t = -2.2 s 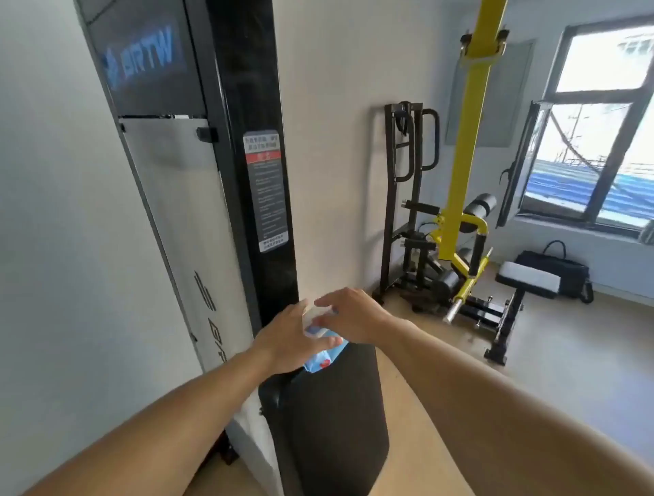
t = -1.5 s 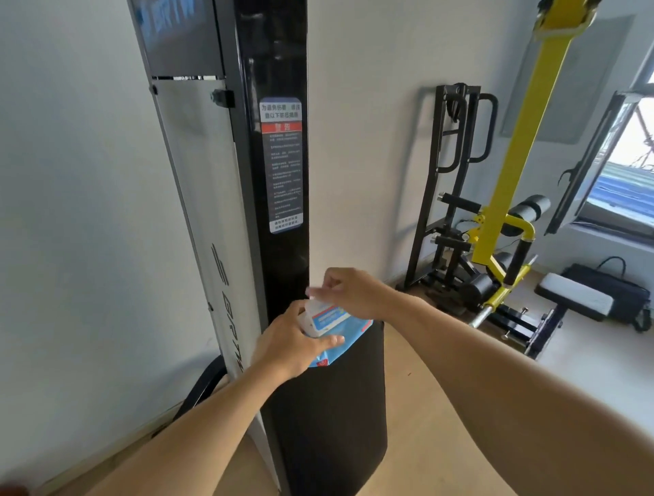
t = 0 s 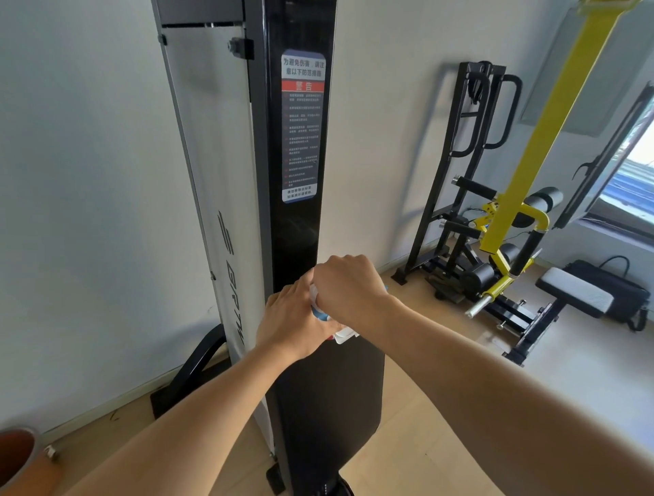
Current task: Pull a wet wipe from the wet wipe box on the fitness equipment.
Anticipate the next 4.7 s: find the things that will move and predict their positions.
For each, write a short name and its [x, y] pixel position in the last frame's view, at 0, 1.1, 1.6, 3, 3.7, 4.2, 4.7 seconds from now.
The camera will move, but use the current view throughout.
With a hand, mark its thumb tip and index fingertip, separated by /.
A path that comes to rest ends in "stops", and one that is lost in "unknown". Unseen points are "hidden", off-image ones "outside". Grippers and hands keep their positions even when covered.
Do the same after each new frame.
blue wet wipe pack with flip lid: [327, 316] [338, 303] [338, 304] [346, 295] [345, 300] [343, 297] [335, 305]
white wet wipe: hidden hidden hidden [397, 267] [435, 325] [417, 320] [396, 328]
left hand: [346, 319]/[321, 279] [346, 314]/[337, 276] [346, 314]/[337, 280] [349, 319]/[324, 280] [360, 348]/[330, 285] [334, 295]/[323, 276] [335, 295]/[305, 250]
right hand: [314, 282]/[323, 279] [354, 262]/[339, 273] [340, 281]/[336, 275] [381, 197]/[369, 202] [366, 274]/[375, 303] [358, 256]/[364, 283] [330, 284]/[329, 281]

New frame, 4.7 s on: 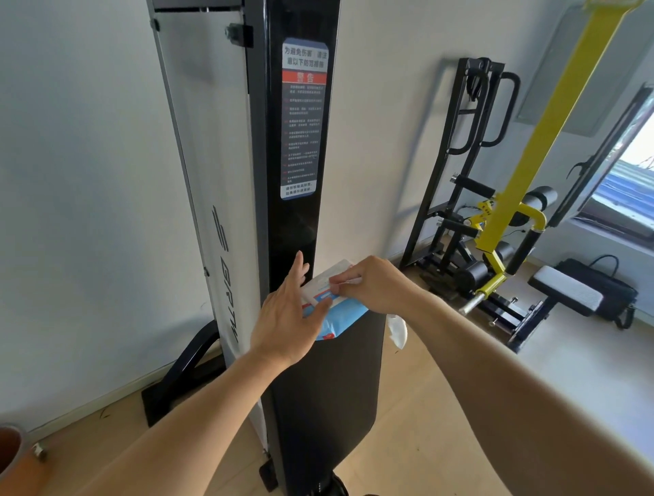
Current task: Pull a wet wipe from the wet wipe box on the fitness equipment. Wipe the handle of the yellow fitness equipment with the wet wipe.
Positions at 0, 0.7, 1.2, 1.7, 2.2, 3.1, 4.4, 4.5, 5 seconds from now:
blue wet wipe pack with flip lid: [333, 305] [319, 288] [319, 288] [319, 288] hidden hidden hidden hidden hidden
white wet wipe: [396, 329] [499, 331] outside outside [597, 310] [535, 241] [515, 262] [527, 247] [533, 243]
left hand: [335, 296]/[304, 249] [498, 338]/[493, 340] outside outside [594, 308]/[571, 303] [545, 225]/[545, 226] [543, 230]/[534, 229] stops
right hand: [330, 284]/[328, 281] [513, 296]/[487, 282] outside outside [605, 297]/[587, 302] [529, 239]/[529, 232] [513, 258]/[515, 261] [525, 241]/[523, 245] [523, 240]/[524, 240]

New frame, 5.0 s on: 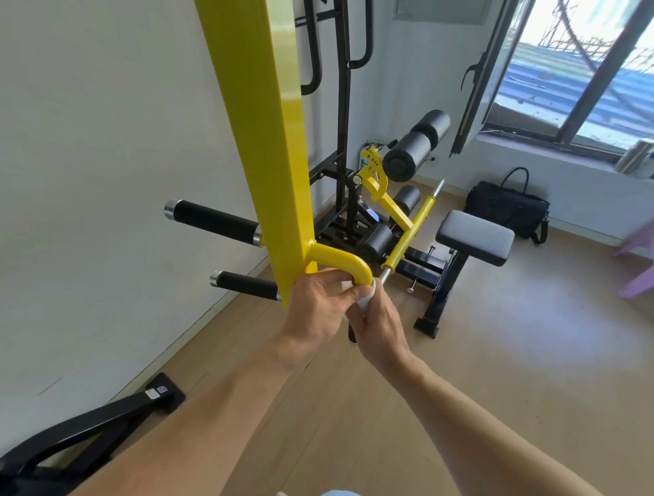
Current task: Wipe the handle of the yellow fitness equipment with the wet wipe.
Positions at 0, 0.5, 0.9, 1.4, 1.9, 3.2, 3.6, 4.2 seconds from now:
white wet wipe: [365, 297] [354, 325] [353, 329] [356, 337] [275, 348] [232, 291] [243, 285] [227, 296]
left hand: [369, 285]/[360, 278] [370, 282]/[360, 276] [371, 281]/[361, 274] [369, 280]/[360, 272] [247, 317]/[264, 327] [209, 269]/[220, 274] [207, 274]/[221, 271] [204, 276]/[220, 272]
right hand: [346, 299]/[353, 289] [344, 327]/[352, 315] [344, 329]/[351, 318] [351, 340]/[357, 335] [263, 342]/[272, 333] [244, 290]/[247, 271] [251, 295]/[263, 282] [232, 299]/[241, 280]

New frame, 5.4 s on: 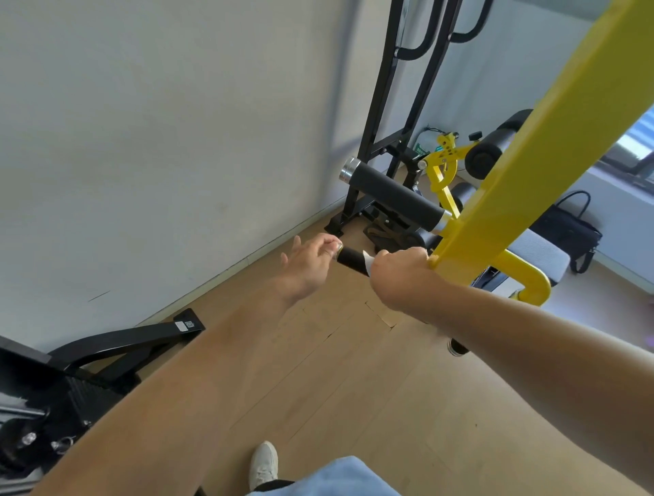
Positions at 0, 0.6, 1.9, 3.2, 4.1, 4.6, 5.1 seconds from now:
white wet wipe: [369, 263] [380, 198] [378, 171] [374, 161] [364, 179] [363, 176] [405, 189]
left hand: [332, 240]/[341, 243] [312, 193]/[324, 194] [351, 142]/[371, 147] [381, 106]/[402, 110] [354, 146]/[363, 151] [358, 145]/[365, 148] [364, 141]/[367, 145]
right hand: [390, 281]/[391, 258] [361, 198]/[380, 198] [349, 213]/[360, 193] [414, 127]/[422, 122] [370, 192]/[385, 184] [348, 189]/[374, 164] [416, 198]/[431, 187]

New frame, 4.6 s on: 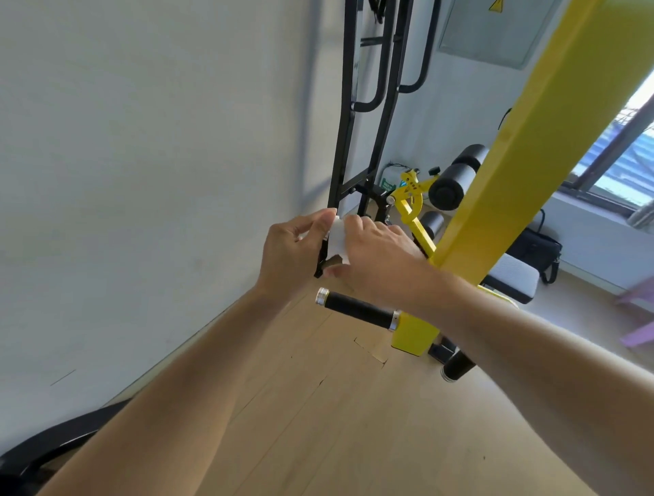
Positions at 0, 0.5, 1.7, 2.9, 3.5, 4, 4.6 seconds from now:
white wet wipe: [336, 239] [378, 248] [368, 247] [361, 249] [335, 238] [331, 332] [335, 303]
left hand: [328, 214]/[336, 213] [333, 210]/[336, 210] [333, 213]/[336, 212] [330, 214]/[334, 214] [330, 213]/[342, 217] [319, 223]/[328, 220] [322, 289]/[325, 286]
right hand: [324, 254]/[345, 226] [389, 257]/[402, 243] [389, 268]/[372, 219] [366, 255]/[372, 234] [336, 238]/[347, 226] [329, 313]/[327, 323] [328, 307]/[336, 298]

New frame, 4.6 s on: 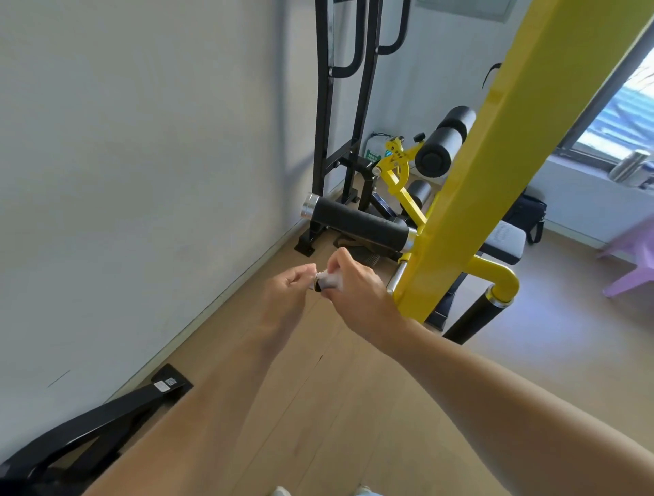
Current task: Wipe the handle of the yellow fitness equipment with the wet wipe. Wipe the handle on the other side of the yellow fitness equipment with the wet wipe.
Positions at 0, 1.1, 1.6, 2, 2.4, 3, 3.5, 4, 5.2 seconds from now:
white wet wipe: [328, 280] [470, 351] [483, 322] [475, 308] [459, 325] [487, 304] [433, 391] outside hidden
left hand: [314, 266]/[316, 264] [413, 310]/[410, 307] [495, 293]/[504, 259] [495, 287]/[499, 256] [493, 289]/[499, 258] [510, 294]/[505, 267] [461, 366]/[472, 323] outside unknown
right hand: [321, 285]/[329, 275] [472, 348]/[468, 349] [493, 327]/[482, 309] [467, 303]/[468, 294] [445, 316]/[451, 316] [466, 296]/[472, 291] [425, 408]/[415, 398] outside unknown

